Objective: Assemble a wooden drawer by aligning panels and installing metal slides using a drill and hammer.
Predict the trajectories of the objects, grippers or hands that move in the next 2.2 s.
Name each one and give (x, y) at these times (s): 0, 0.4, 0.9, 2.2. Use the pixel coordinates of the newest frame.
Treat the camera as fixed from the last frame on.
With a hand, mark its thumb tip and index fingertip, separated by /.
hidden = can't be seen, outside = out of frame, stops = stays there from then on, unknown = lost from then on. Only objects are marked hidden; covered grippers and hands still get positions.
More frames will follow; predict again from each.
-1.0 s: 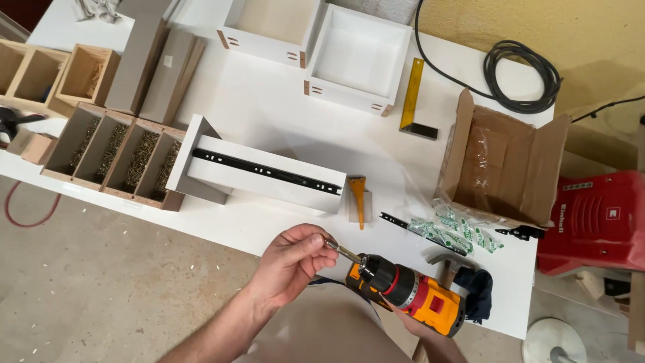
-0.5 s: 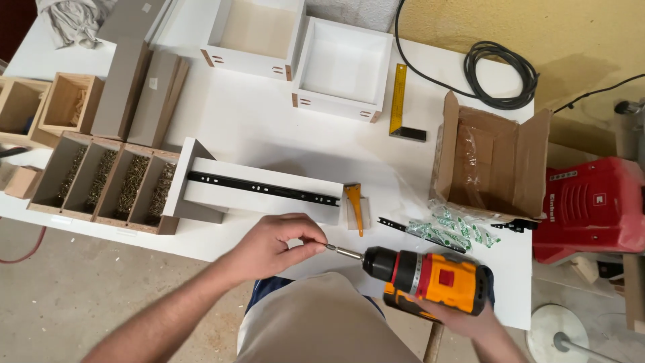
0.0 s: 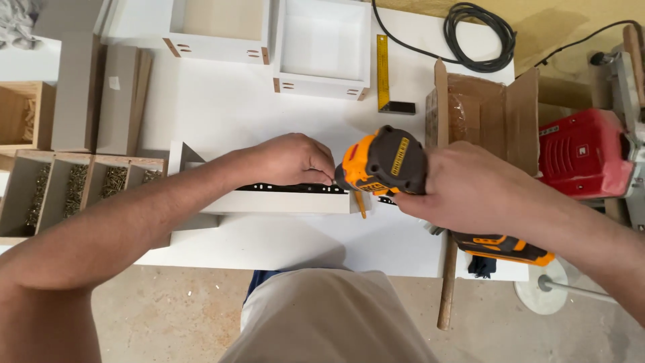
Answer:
orange and black cordless drill: (395, 169) (371, 167) stops
left hand: (328, 184)/(335, 185) (328, 188)/(330, 187) (327, 187)/(332, 188) (321, 188)/(320, 188)
right hand: (403, 198)/(432, 200) (368, 185)/(410, 193) (367, 182)/(402, 192) (379, 190)/(402, 190)

